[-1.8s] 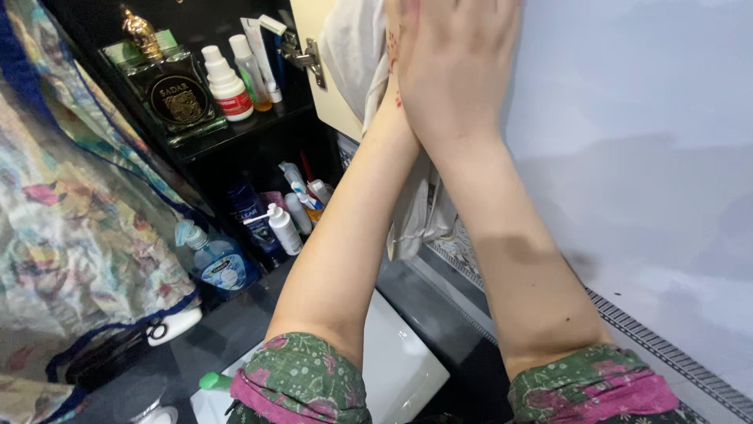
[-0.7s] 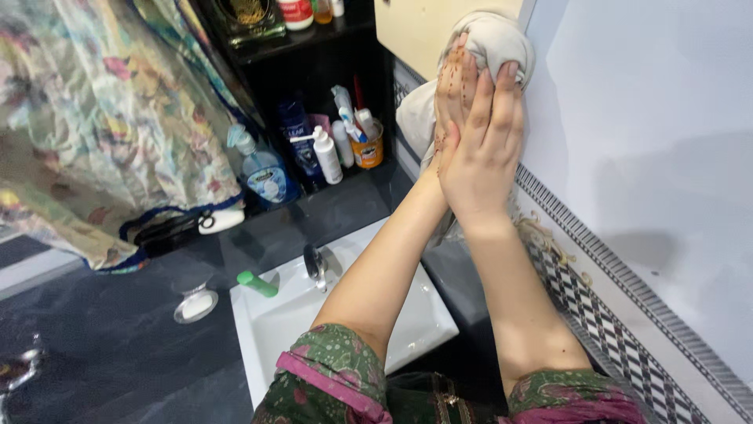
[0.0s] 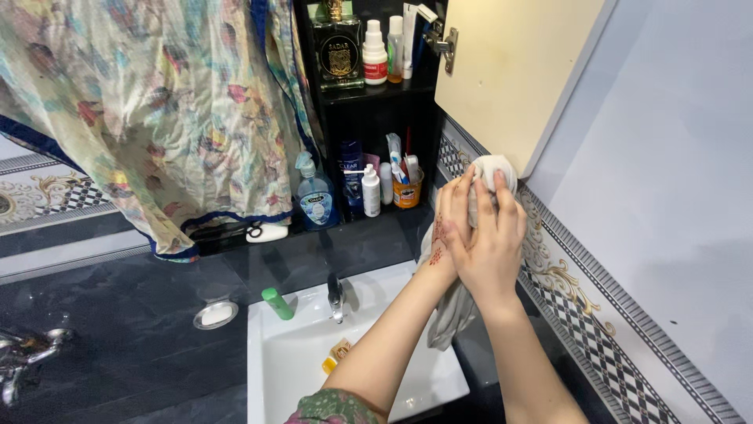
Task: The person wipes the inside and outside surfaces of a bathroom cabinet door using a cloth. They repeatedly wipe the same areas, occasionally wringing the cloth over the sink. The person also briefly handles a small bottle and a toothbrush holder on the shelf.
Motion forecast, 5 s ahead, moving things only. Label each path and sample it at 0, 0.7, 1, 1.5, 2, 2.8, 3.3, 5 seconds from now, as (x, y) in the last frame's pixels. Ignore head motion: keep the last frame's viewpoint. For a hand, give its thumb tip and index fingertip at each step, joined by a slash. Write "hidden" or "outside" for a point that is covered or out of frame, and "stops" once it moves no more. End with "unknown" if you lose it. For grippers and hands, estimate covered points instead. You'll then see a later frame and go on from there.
off-white cleaning cloth: (489, 183) (455, 191) (457, 186) (465, 188) (452, 182) (374, 169) (337, 169) hidden
white cabinet door with gold ornament: (518, 65) (518, 65) (518, 65) (518, 65) (500, 74) (402, 47) (366, 52) (339, 2)
left hand: (489, 206)/(470, 170) (470, 208)/(460, 165) (469, 200)/(464, 156) (470, 203)/(462, 156) (460, 200)/(436, 150) (381, 177)/(352, 145) (346, 171)/(310, 150) (366, 4)/outside
right hand: (446, 222)/(481, 182) (470, 191)/(464, 177) (470, 183)/(467, 171) (483, 180)/(501, 166) (502, 157)/(540, 146) (390, 148)/(405, 135) (351, 148)/(362, 130) unknown

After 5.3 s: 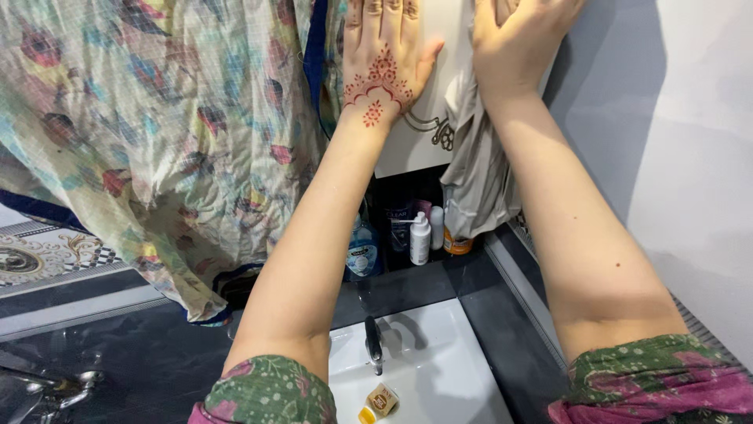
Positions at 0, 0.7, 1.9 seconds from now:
off-white cleaning cloth: hidden (478, 137) (492, 102)
left hand: (439, 43)/outside (421, 33)/outside (453, 16)/outside

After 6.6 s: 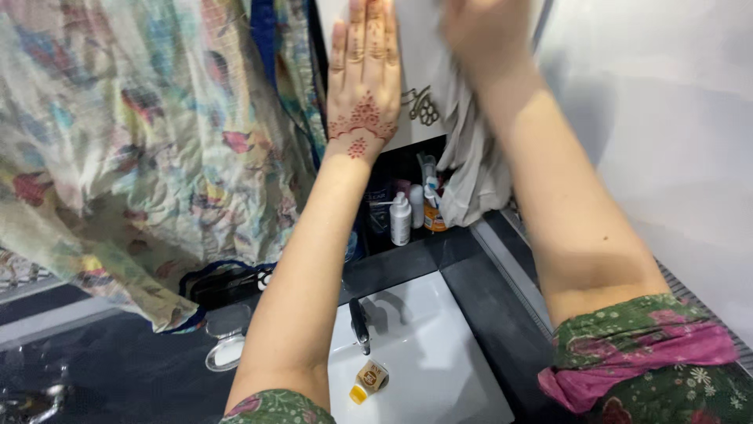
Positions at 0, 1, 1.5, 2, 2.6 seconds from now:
off-white cleaning cloth: (471, 141) (411, 180) (440, 142) (420, 181) (419, 159)
left hand: (381, 63)/(379, 7) (376, 56)/(342, 2) unknown
right hand: (443, 21)/(435, 19) (364, 58)/(347, 33) (382, 52)/(375, 21) (371, 78)/(365, 46) (357, 142)/(356, 114)

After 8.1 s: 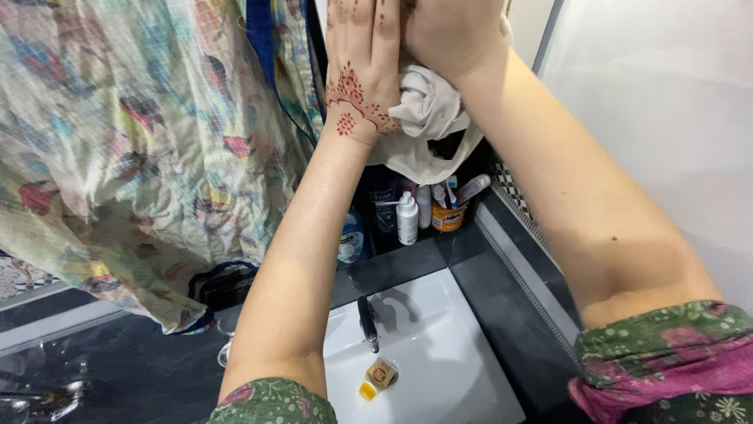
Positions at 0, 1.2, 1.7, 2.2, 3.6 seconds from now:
off-white cleaning cloth: hidden hidden hidden (391, 152) (359, 170)
left hand: (399, 47)/outside (375, 42)/(369, 1) (381, 43)/(374, 20) (363, 122)/(351, 104) (381, 219)/(370, 202)

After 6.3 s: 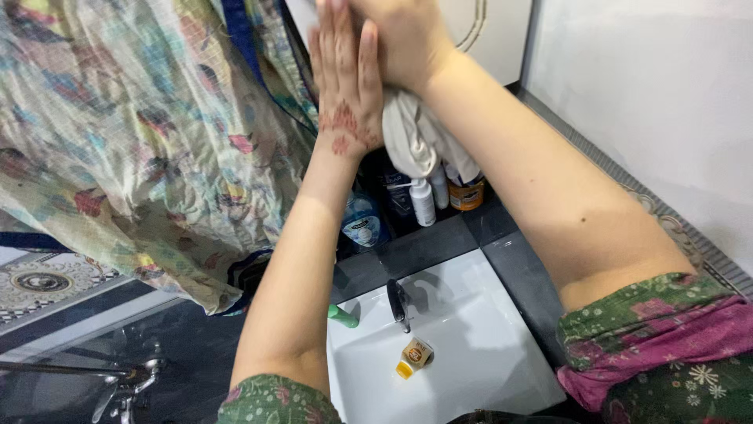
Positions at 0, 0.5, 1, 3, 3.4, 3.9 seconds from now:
off-white cleaning cloth: hidden (470, 121) (434, 115) (381, 123) (397, 93) (477, 46)
left hand: (374, 76)/(365, 31) (459, 48)/outside (403, 55)/(398, 7) (420, 103)/(340, 32) (450, 146)/(383, 76) (517, 125)/(471, 38)

